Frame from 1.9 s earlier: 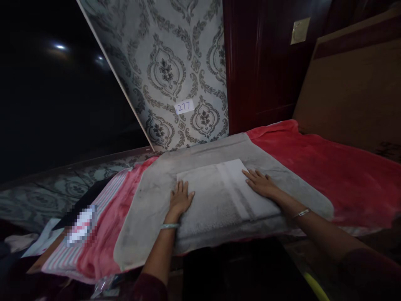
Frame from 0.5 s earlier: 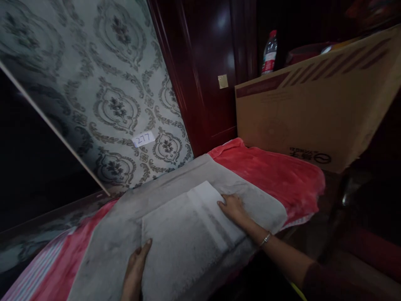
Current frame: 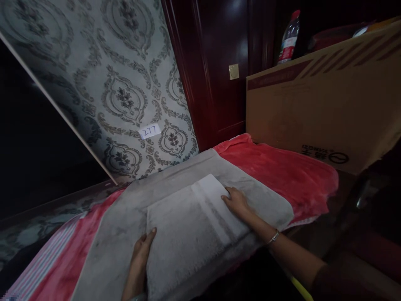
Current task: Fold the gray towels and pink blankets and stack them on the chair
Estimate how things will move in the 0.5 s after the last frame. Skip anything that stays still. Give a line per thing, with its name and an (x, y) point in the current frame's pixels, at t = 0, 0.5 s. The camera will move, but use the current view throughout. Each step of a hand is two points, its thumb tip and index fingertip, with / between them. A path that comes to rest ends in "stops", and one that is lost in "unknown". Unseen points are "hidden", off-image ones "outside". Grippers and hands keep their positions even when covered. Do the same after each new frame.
gray towel with white stripes: (190, 234) (199, 223)
left hand: (155, 226)/(151, 232) (158, 227)/(159, 225)
right hand: (224, 196)/(223, 190) (220, 185)/(216, 180)

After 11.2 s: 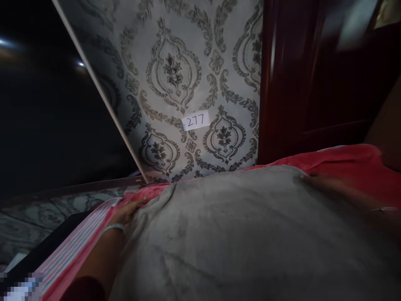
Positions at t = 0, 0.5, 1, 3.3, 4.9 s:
gray towel with small dark emblem: (241, 238) (233, 229) (230, 224) outside (238, 243)
left hand: (152, 197)/(148, 204) (137, 198)/(137, 197) (148, 196)/(146, 194) outside (143, 216)/(143, 207)
right hand: (299, 170)/(301, 179) (293, 161)/(297, 166) (279, 161)/(286, 156) outside unknown

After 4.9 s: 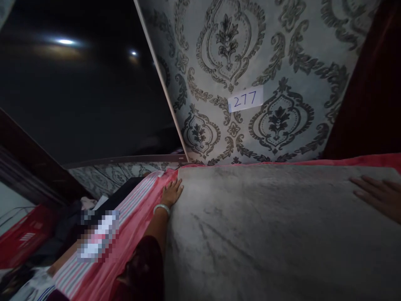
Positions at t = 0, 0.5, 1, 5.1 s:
gray towel with small dark emblem: (276, 234) (270, 222) (270, 225) outside
left hand: (181, 187)/(181, 180) (204, 182)/(202, 173) (190, 182)/(182, 176) (144, 244)/(147, 242)

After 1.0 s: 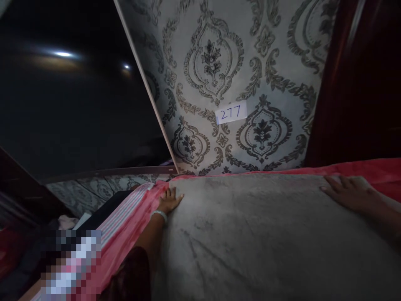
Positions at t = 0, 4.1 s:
gray towel with small dark emblem: (263, 238) outside
left hand: (182, 194)/(174, 188) (128, 272)/(131, 268)
right hand: (322, 183)/(326, 177) outside

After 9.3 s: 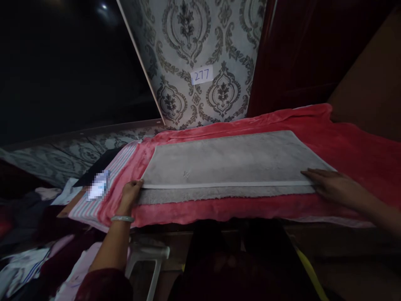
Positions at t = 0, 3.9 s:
left hand: (143, 180)/(142, 187) (137, 193)/(138, 198)

